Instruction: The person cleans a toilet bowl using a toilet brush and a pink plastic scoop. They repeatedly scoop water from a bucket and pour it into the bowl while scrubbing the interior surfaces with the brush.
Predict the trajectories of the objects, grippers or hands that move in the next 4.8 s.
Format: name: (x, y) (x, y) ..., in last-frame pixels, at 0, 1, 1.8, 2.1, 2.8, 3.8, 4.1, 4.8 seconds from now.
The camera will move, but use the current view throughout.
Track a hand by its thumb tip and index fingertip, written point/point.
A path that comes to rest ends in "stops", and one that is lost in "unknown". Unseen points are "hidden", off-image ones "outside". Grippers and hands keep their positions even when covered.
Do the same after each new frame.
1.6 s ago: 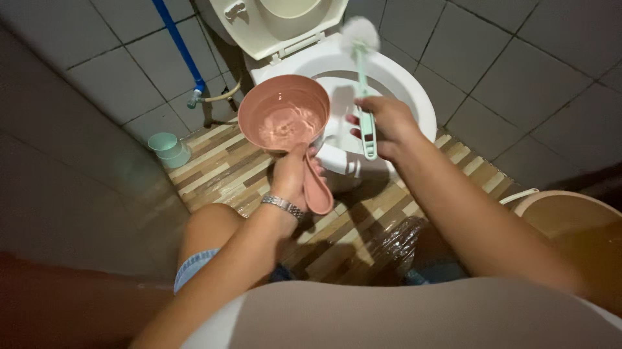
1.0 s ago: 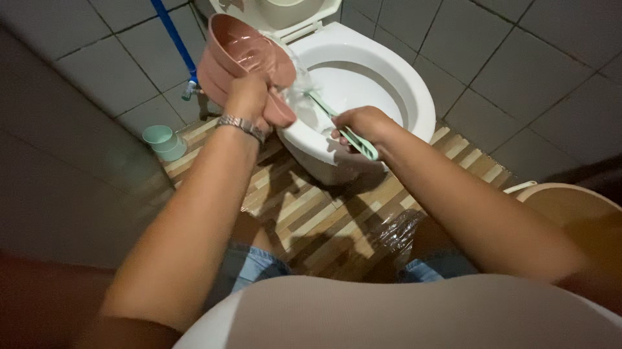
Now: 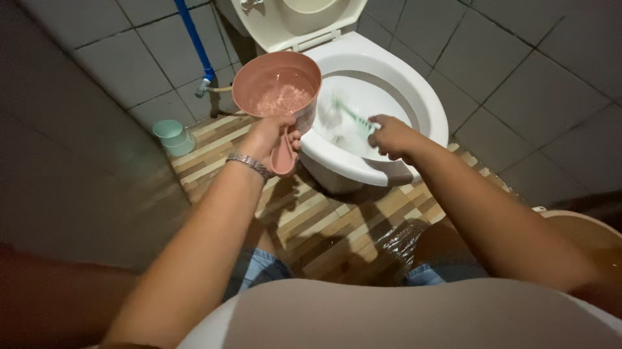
pink plastic water scoop: (278, 89) (280, 71) (278, 77) (279, 77) (276, 74) (278, 72) (276, 69) (274, 66)
mint green toilet brush: (362, 121) (388, 75) (383, 147) (389, 88) (391, 44) (385, 48) (401, 45) (372, 57)
left hand: (291, 118)/(293, 124) (292, 98)/(296, 100) (291, 103)/(294, 106) (292, 102)/(295, 105) (290, 99)/(294, 102) (289, 100)/(292, 103) (288, 97)/(290, 98) (288, 91)/(289, 95)
right hand: (372, 143)/(370, 122) (422, 93)/(411, 81) (419, 157)/(410, 147) (406, 116)/(411, 100) (407, 66)/(409, 64) (400, 75)/(406, 61) (407, 66)/(414, 68) (390, 83)/(392, 80)

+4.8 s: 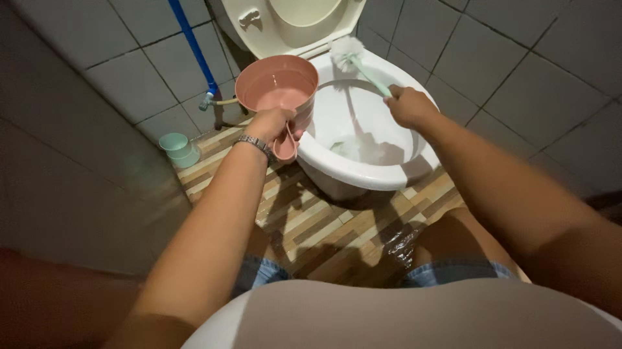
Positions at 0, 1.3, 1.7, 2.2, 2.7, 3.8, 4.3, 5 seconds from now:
mint green toilet brush: (371, 78) (351, 88) (356, 80) (360, 77) (347, 85) (335, 94) (350, 88) (398, 73)
left hand: (292, 112)/(293, 115) (305, 122)/(293, 127) (295, 119)/(293, 123) (299, 118)/(290, 121) (294, 123)/(281, 106) (300, 111)/(307, 102) (292, 116)/(308, 104) (299, 114)/(306, 101)
right hand: (390, 101)/(392, 98) (367, 109)/(363, 93) (373, 105)/(373, 93) (379, 104)/(378, 88) (368, 115)/(366, 104) (357, 119)/(355, 104) (372, 111)/(369, 96) (412, 95)/(413, 86)

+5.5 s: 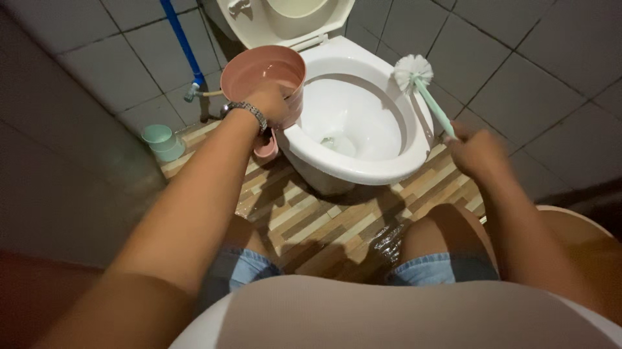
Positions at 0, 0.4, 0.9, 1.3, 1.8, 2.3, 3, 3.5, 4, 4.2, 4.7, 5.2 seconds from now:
mint green toilet brush: (432, 105) (416, 80) (436, 103) (371, 62) (363, 64) (357, 69) (342, 82) (351, 80) (360, 77) (344, 80) (339, 67) (344, 71)
right hand: (448, 140)/(452, 126) (428, 111)/(433, 101) (448, 145)/(457, 147) (382, 90)/(386, 75) (374, 90)/(379, 77) (367, 95)/(372, 81) (368, 108)/(372, 96) (371, 106)/(376, 96) (381, 103)/(384, 91) (371, 105)/(371, 92) (366, 89)/(370, 79) (365, 99)/(369, 89)

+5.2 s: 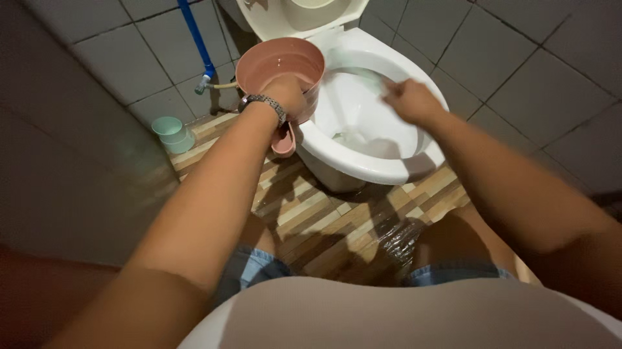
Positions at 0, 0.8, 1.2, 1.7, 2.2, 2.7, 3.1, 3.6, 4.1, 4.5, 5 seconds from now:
pink plastic water scoop: (281, 72) (281, 76) (281, 76) (281, 72) (279, 73) (280, 74) (278, 75) (223, 99) (240, 136) (233, 152) (226, 154)
mint green toilet brush: (360, 71) (377, 72) (362, 78) (361, 78) (366, 70) (380, 68) (375, 77) (333, 104) (337, 114) (357, 155) (333, 121)
left hand: (306, 99)/(309, 91) (304, 103)/(311, 99) (300, 107)/(312, 94) (307, 101)/(307, 97) (305, 100)/(309, 95) (303, 103)/(307, 98) (304, 103)/(303, 99) (236, 125)/(245, 109) (251, 174)/(266, 154) (246, 186)/(263, 165) (242, 190)/(256, 168)
right hand: (380, 101)/(384, 90) (394, 101)/(397, 87) (386, 107)/(388, 97) (386, 105)/(387, 93) (392, 95)/(394, 81) (400, 97)/(402, 82) (391, 104)/(397, 94) (367, 132)/(360, 112) (368, 142)/(362, 126) (402, 196)/(390, 174) (374, 158)/(362, 139)

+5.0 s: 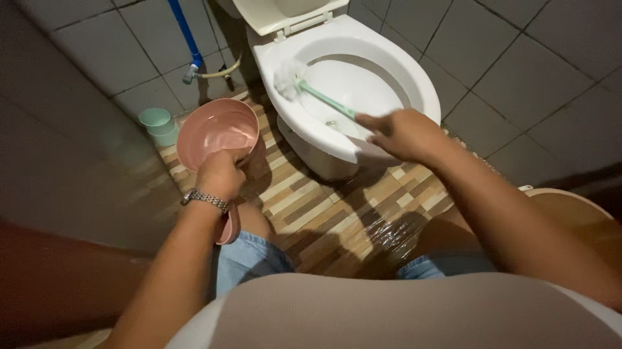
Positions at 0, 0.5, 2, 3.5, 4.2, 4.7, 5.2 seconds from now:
pink plastic water scoop: (220, 136) (226, 141) (227, 136) (207, 143) stops
mint green toilet brush: (328, 102) (330, 114) (308, 115) (310, 99) (313, 98) (316, 111) (325, 123)
left hand: (237, 172)/(251, 150) (240, 178)/(257, 158) (241, 171)/(254, 148) (211, 201)/(224, 182) (213, 200)/(224, 185) (214, 202)/(228, 183) (212, 200)/(227, 179)
right hand: (370, 140)/(357, 120) (364, 157)/(354, 135) (340, 159)/(328, 141) (337, 139)/(328, 117) (346, 138)/(341, 121) (353, 153)/(345, 132) (380, 169)/(368, 148)

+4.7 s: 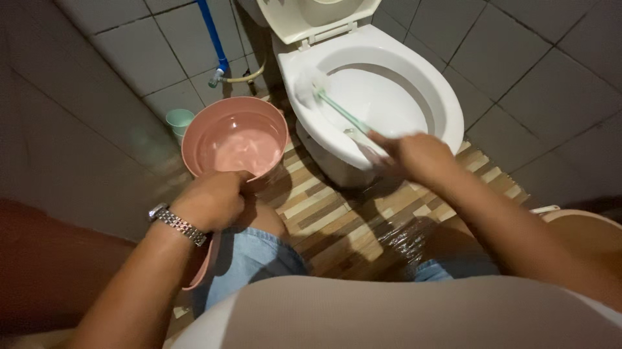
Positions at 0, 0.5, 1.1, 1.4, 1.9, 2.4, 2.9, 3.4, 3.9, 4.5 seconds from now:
mint green toilet brush: (344, 114) (352, 127) (327, 76) (342, 128) (329, 88) (340, 94) (345, 112) (343, 92) (343, 82) (372, 131)
right hand: (379, 160)/(371, 138) (406, 179)/(394, 156) (357, 105)/(359, 88) (383, 159)/(379, 137) (361, 118)/(363, 101) (375, 123)/(375, 105) (387, 145)/(387, 128) (379, 126)/(385, 113) (374, 110)/(370, 95) (410, 170)/(403, 154)

